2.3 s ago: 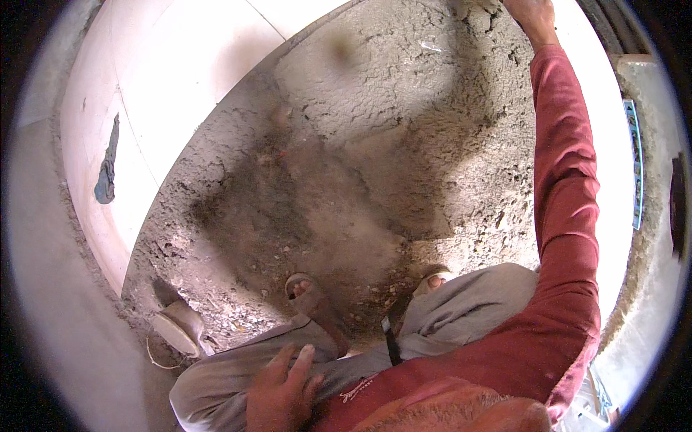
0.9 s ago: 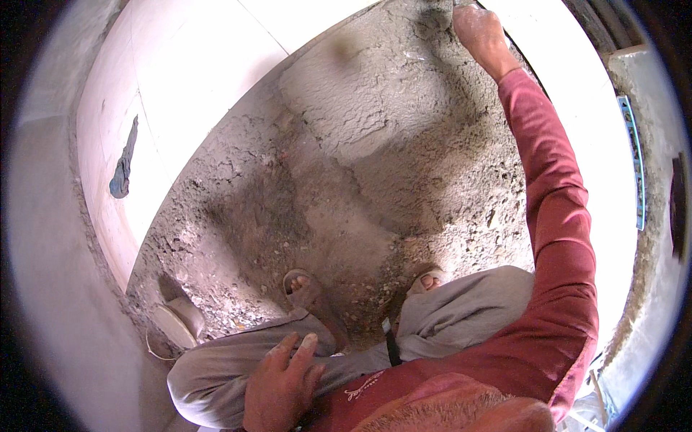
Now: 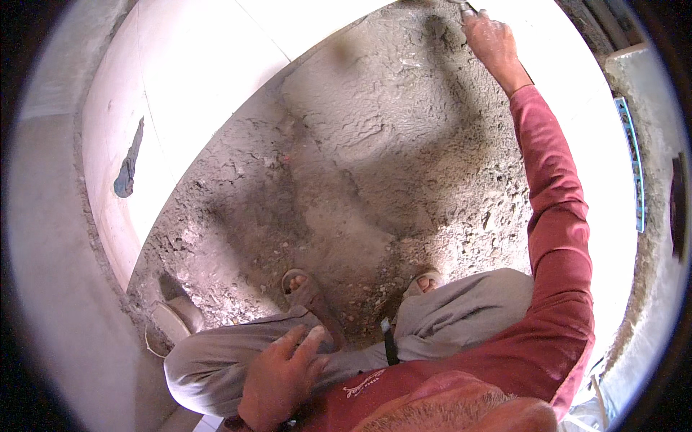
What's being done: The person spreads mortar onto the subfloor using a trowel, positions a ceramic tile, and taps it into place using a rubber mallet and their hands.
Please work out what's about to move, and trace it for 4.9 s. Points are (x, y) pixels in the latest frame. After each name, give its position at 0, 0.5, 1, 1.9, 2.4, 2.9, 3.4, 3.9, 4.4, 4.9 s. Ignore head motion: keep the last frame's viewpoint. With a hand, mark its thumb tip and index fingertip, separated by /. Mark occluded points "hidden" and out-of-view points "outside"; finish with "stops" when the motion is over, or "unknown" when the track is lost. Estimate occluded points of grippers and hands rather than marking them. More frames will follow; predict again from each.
steel trowel with pale handle: (470, 8) (395, 34) (380, 69) (485, 37) (463, 25) (470, 32) (420, 28) (441, 38) (461, 49) (447, 48)
left hand: (324, 364)/(316, 331) (323, 365)/(320, 333) (321, 360)/(316, 328) (308, 347)/(303, 318) (308, 345)/(304, 314) (302, 346)/(297, 313) (307, 346)/(297, 312) (307, 344)/(306, 309) (324, 358)/(324, 323) (339, 363)/(339, 333)
right hand: (468, 21)/(471, 14) (427, 57)/(423, 42) (403, 83)/(405, 84) (499, 49)/(504, 36) (478, 33)/(492, 46) (467, 28)/(472, 38) outside/(423, 3) (454, 11)/(448, 15) (464, 50)/(458, 54) (443, 54)/(440, 60)

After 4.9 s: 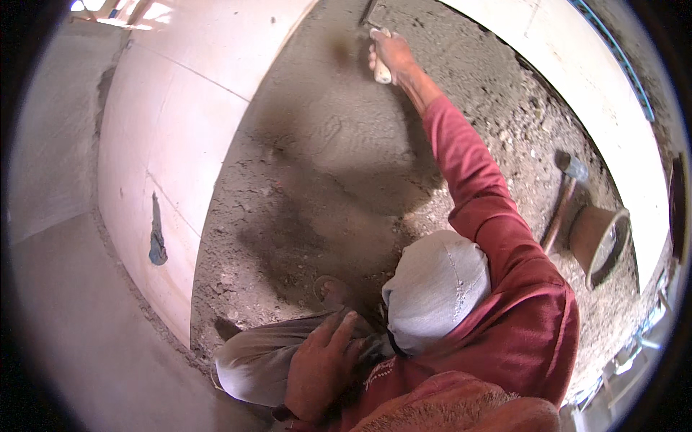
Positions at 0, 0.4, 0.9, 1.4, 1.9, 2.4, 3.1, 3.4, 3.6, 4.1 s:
steel trowel with pale handle: (373, 25) (480, 63) (479, 56) (550, 62) (448, 131) (425, 129) (361, 111) (419, 178) (423, 172) (453, 132)
left hand: (361, 347)/(353, 318) (371, 340)/(369, 309) (365, 326)/(362, 300) (354, 314)/(352, 288) (343, 327)/(341, 302) (338, 332)/(335, 306) (339, 311)/(336, 288) (345, 309)/(343, 284) (356, 313)/(353, 286) (343, 332)/(339, 303)
right hand: (372, 32)/(373, 39) (472, 81)/(471, 86) (476, 67)/(472, 70) (553, 82)/(551, 79) (480, 157)/(480, 142) (464, 142)/(466, 134) (370, 107)/(376, 100) (458, 184)/(461, 165) (478, 200)/(472, 179) (473, 181)/(484, 163)

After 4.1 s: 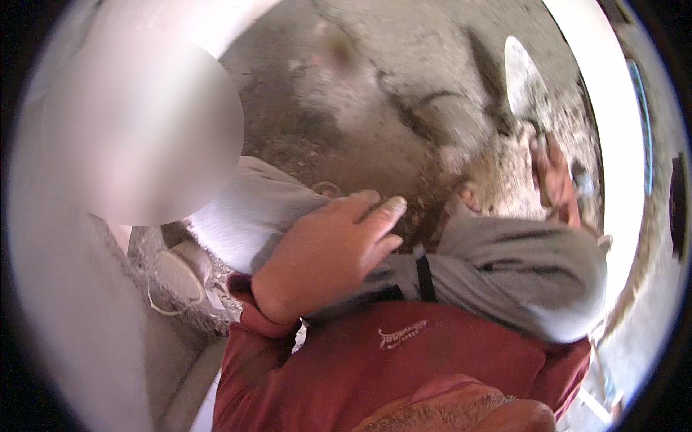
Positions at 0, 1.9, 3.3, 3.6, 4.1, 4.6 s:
steel trowel with pale handle: (526, 95) (579, 36) (574, 39) (599, 116) (528, 80) (512, 49)
left hand: (392, 244)/(396, 203) (375, 108)/(350, 95) (375, 110)/(352, 93) (368, 110)/(346, 96) (371, 107)/(349, 92) (377, 105)/(353, 90)
right hand: (531, 143)/(535, 135) (578, 71)/(582, 62) (574, 60)/(579, 55) (594, 144)/(603, 135) (546, 124)/(549, 111) (533, 110)/(538, 94)

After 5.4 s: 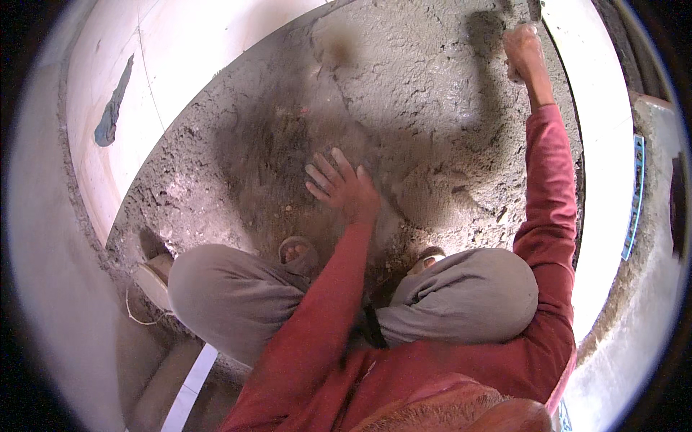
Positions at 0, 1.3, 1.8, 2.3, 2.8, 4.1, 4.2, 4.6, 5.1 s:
steel trowel with pale handle: (523, 13) (393, 41) (445, 137) (446, 139) (474, 191) (566, 183) (575, 182) (522, 159) (561, 102)
left hand: (360, 169)/(335, 150) (360, 167)/(335, 149) (357, 167)/(332, 150) (354, 161)/(331, 147) (344, 151)/(321, 141) (310, 212)/(304, 166) (311, 211)/(304, 167) (322, 222)/(317, 181) (316, 214)/(310, 178)
right hand: (503, 32)/(512, 35) (391, 40)/(391, 28) (485, 147)/(480, 130) (492, 158)/(494, 142) (474, 257)/(485, 234) (578, 205)/(569, 201) (584, 208)/(577, 204) (526, 203)/(530, 180) (551, 119)/(561, 104)

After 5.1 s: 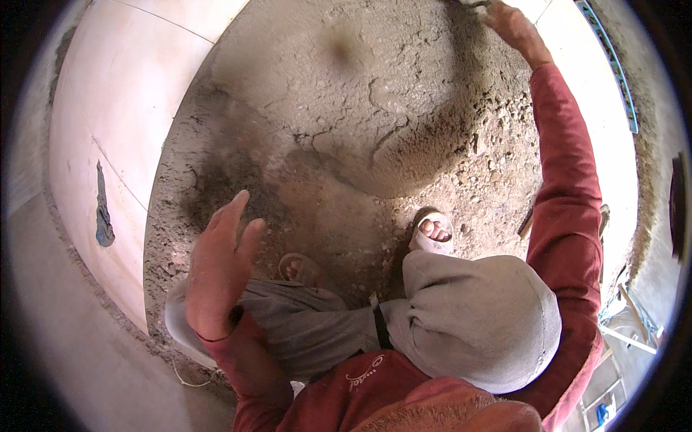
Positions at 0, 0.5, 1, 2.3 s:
steel trowel with pale handle: (472, 3) (478, 41) (438, 109) (442, 129)
left hand: (255, 225)/(241, 197) (257, 238)/(242, 205) (259, 241)/(243, 208) (259, 235)/(240, 205)
right hand: (473, 25)/(476, 5) (499, 64)/(499, 46) (486, 113)/(479, 102) (479, 156)/(472, 137)

